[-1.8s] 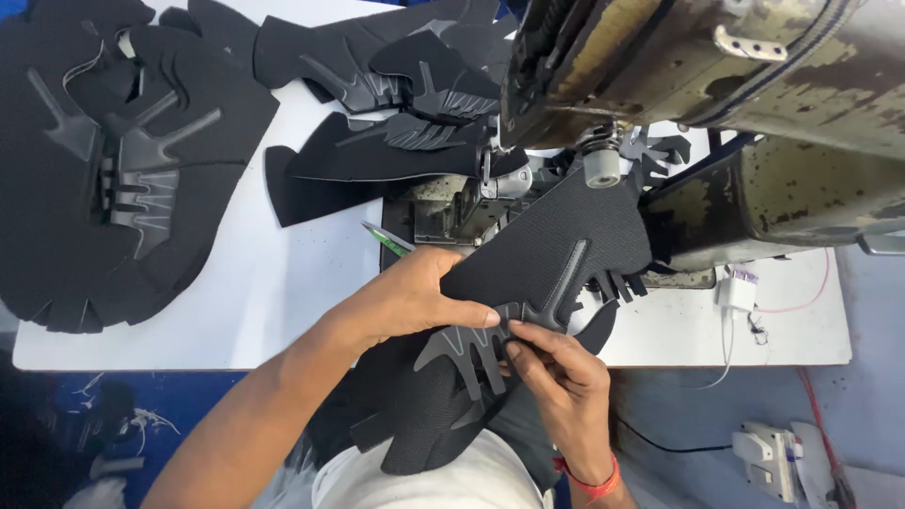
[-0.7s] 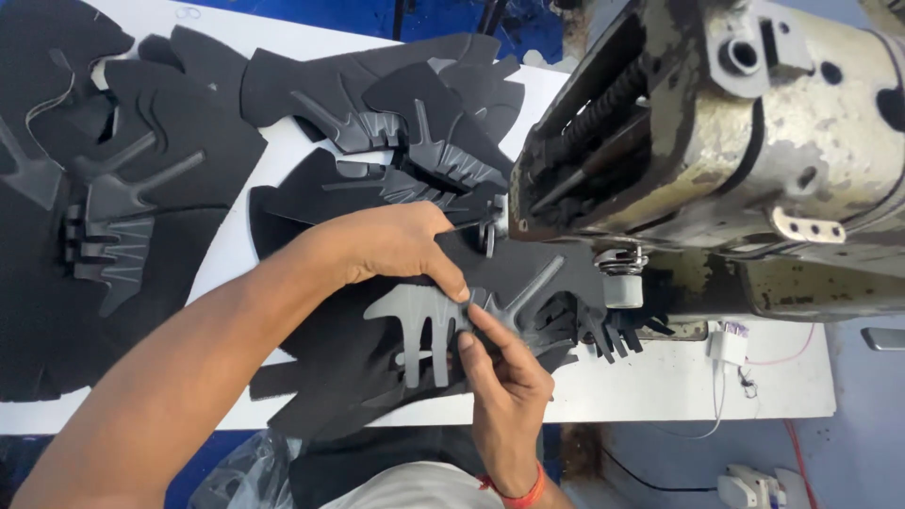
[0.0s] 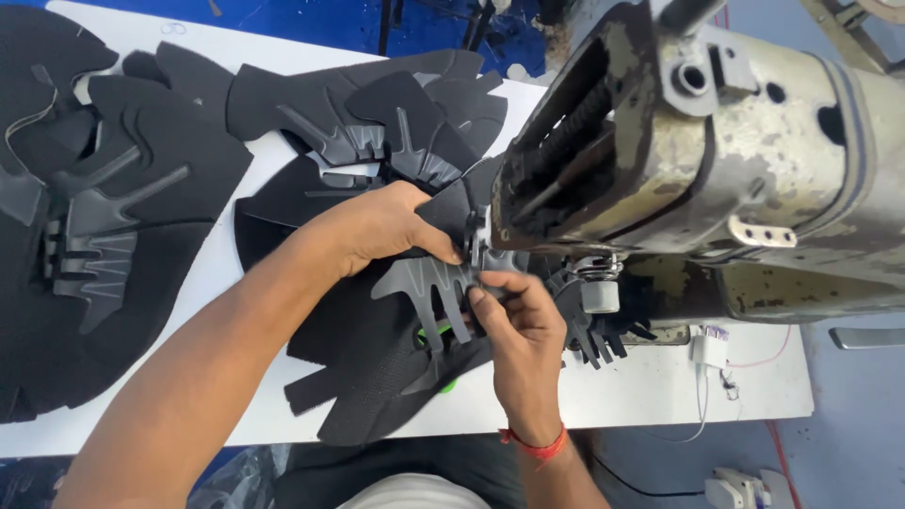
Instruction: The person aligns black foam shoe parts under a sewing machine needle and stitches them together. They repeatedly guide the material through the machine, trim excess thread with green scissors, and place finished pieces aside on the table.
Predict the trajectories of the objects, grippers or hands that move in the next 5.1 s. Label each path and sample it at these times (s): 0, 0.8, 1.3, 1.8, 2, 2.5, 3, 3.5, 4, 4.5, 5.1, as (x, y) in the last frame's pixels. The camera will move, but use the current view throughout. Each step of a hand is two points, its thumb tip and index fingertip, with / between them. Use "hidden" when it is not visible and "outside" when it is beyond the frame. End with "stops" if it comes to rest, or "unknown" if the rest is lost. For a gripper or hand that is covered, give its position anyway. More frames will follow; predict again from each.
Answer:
black foam shoe upper with gray overlay: (455, 283) (440, 296) (442, 286) (443, 293) (444, 291) (450, 278) (449, 275) (458, 282) (462, 284) (458, 279) (470, 287)
left hand: (453, 258)/(466, 243) (454, 273)/(444, 209) (444, 265)/(443, 207) (451, 277)/(443, 211) (459, 285)/(436, 213) (461, 297)/(439, 212) (458, 295)/(441, 207) (464, 280)/(445, 184) (466, 276)/(454, 174) (460, 269)/(458, 165) (437, 283)/(439, 273)
right hand: (480, 294)/(481, 278) (479, 291)/(474, 258) (481, 282)/(482, 278) (476, 297)/(468, 292) (474, 301)/(469, 292) (483, 306)/(488, 277) (482, 304)/(482, 277) (493, 279)/(496, 249) (494, 276)/(497, 250) (416, 393)/(407, 408) (548, 330)/(559, 295)

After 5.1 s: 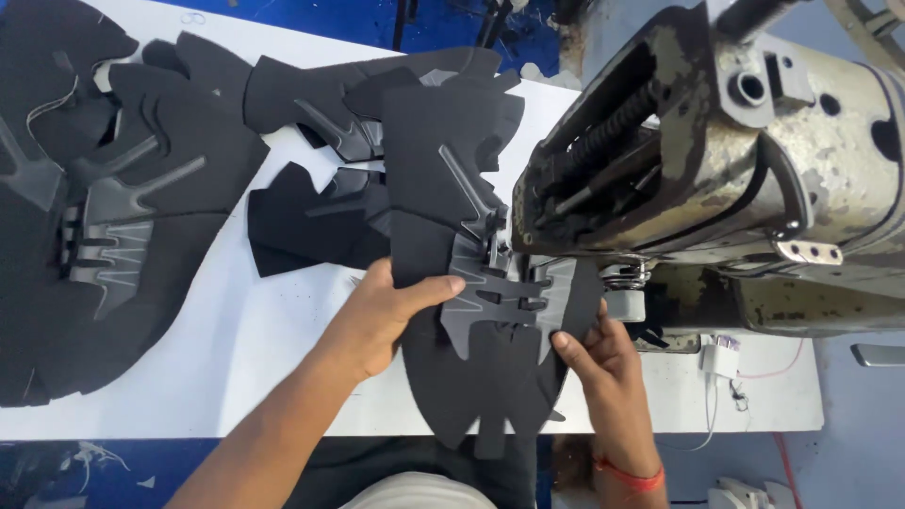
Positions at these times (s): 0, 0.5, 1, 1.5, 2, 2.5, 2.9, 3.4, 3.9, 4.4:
black foam shoe upper with gray overlay: (488, 290) (478, 278) (475, 280) (479, 273) (488, 274) (463, 300) stops
black foam shoe upper with gray overlay: (346, 205) (346, 205) (346, 205) (346, 205) (346, 205) (310, 240) (326, 292) (338, 276) (329, 274) (233, 171)
green scissors: (445, 352) (445, 352) (445, 352) (445, 352) (445, 352) (427, 369) (471, 404) (446, 403) (391, 336) (414, 346)
left hand: (455, 285)/(456, 274) (463, 294)/(464, 293) (464, 292)/(471, 294) (467, 284)/(470, 284) (431, 311)/(403, 336) (384, 258)/(384, 198) (370, 288)/(325, 159) (354, 274)/(296, 175) (352, 272)/(316, 190) (210, 177)/(172, 134)
right hand: (564, 334)/(576, 298) (550, 308)/(510, 266) (548, 297)/(506, 258) (542, 290)/(509, 254) outside/(438, 508) (449, 412)/(472, 391) (459, 440)/(481, 430) (435, 438)/(468, 413) (380, 370)/(425, 320) (445, 379)/(463, 345)

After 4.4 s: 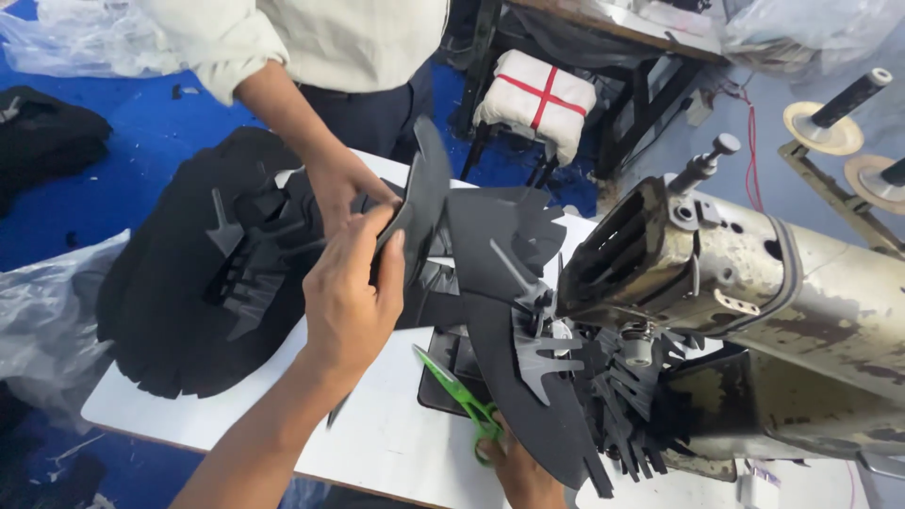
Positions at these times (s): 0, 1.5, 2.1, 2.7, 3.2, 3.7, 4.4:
black foam shoe upper with gray overlay: (532, 332) (576, 327) (549, 322) (557, 317) (554, 330) (554, 333) (544, 336)
black foam shoe upper with gray overlay: (410, 233) (465, 228) stops
green scissors: (467, 400) (493, 419) stops
left hand: (398, 234)/(391, 209) (528, 323)/(531, 274) (527, 332)/(506, 281) (527, 305)/(535, 272) (541, 293)/(565, 264) (542, 296)/(563, 266) (528, 329)/(507, 273)
right hand: (480, 451)/(498, 421) (670, 342)/(692, 322) (605, 347)/(557, 319) (587, 352)/(557, 323) (577, 368)/(558, 328) (582, 371)/(558, 334) (573, 339)/(569, 331)

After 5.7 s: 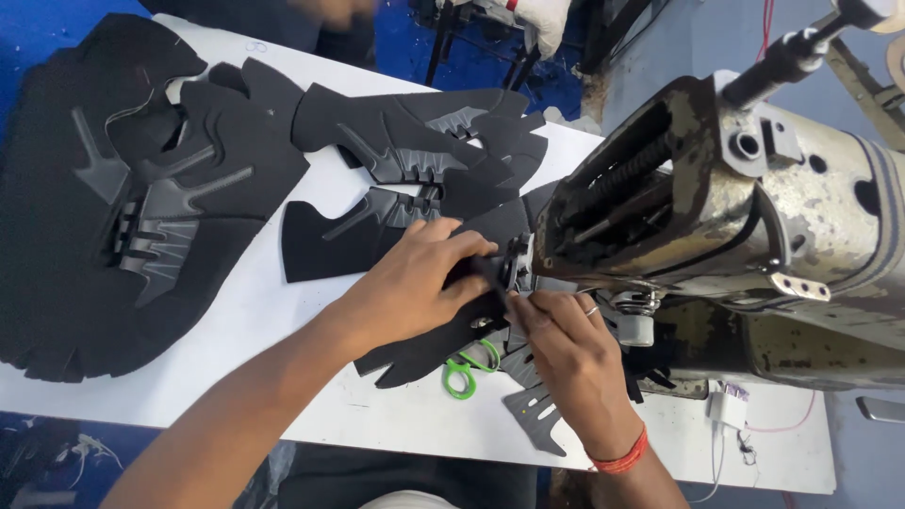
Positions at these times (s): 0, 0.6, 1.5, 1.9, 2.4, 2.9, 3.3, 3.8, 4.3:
black foam shoe upper with gray overlay: (478, 300) (473, 303) (483, 300) (487, 298) (498, 291) (501, 283) (498, 286) (493, 280) (506, 284)
left hand: (482, 294)/(487, 247) (508, 265)/(491, 268) (497, 286)/(481, 250) (506, 299)/(473, 249) (511, 301)/(482, 240) (508, 292)/(507, 225) (506, 295)/(509, 221) (503, 288)/(504, 204) (504, 291)/(489, 274)
right hand: (522, 323)/(512, 293) (513, 307)/(514, 294) (542, 324)/(517, 300) (548, 321)/(526, 299) (568, 309)/(541, 285) (556, 315)/(546, 282) (561, 315)/(544, 283) (538, 364)/(530, 338) (565, 332)/(584, 300)

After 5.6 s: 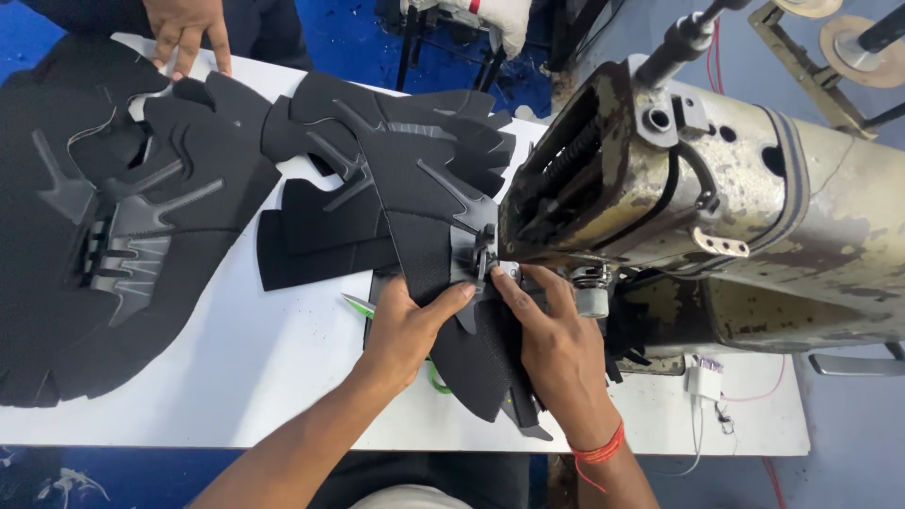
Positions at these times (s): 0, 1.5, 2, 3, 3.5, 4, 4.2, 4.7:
black foam shoe upper with gray overlay: (464, 269) (443, 274) (460, 255) (466, 272) (462, 285) stops
left hand: (467, 289)/(471, 280) (478, 308)/(481, 296) (468, 281)/(464, 259) (481, 243)/(491, 207) (469, 286)/(452, 234) (469, 301)/(462, 235) (466, 292)/(465, 237) (459, 287)/(466, 236)
right hand: (532, 313)/(496, 268) (546, 304)/(494, 271) (534, 310)/(498, 277) (527, 310)/(525, 297) (505, 294)/(494, 279) (486, 296)/(490, 287) (490, 296)/(491, 282) (490, 313)/(483, 283)

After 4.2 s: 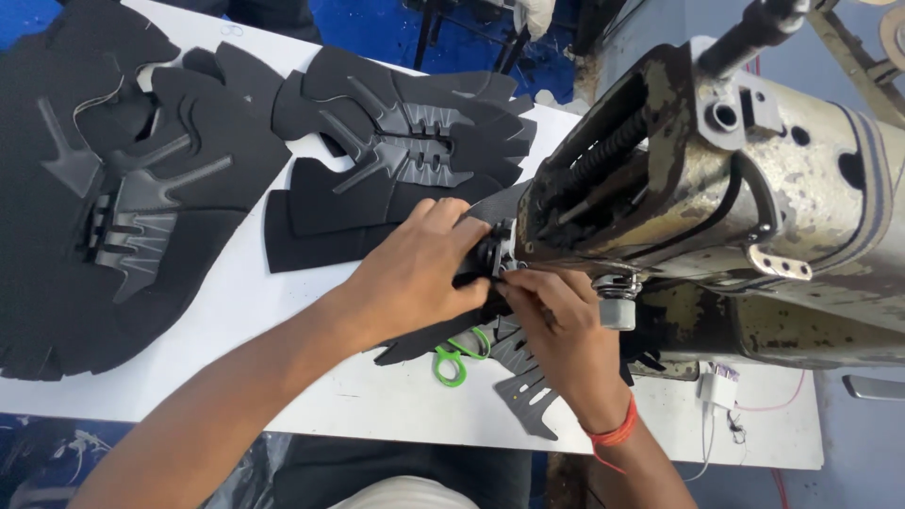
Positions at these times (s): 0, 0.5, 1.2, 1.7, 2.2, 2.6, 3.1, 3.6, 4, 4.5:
left hand: (481, 289)/(483, 230) (474, 282)/(484, 229) (477, 281)/(484, 236) (483, 283)/(483, 231) (487, 284)/(482, 230) (494, 295)/(478, 225) (493, 283)/(500, 213) (493, 287)/(503, 212) (493, 285)/(495, 209) (483, 263)/(482, 185)
right hand: (506, 294)/(509, 281) (505, 312)/(500, 281) (505, 304)/(499, 285) (512, 315)/(496, 289) (520, 325)/(495, 294) (552, 295)/(518, 273) (543, 307)/(521, 276) (547, 302)/(527, 267) (551, 297)/(528, 259) (482, 357)/(448, 342)

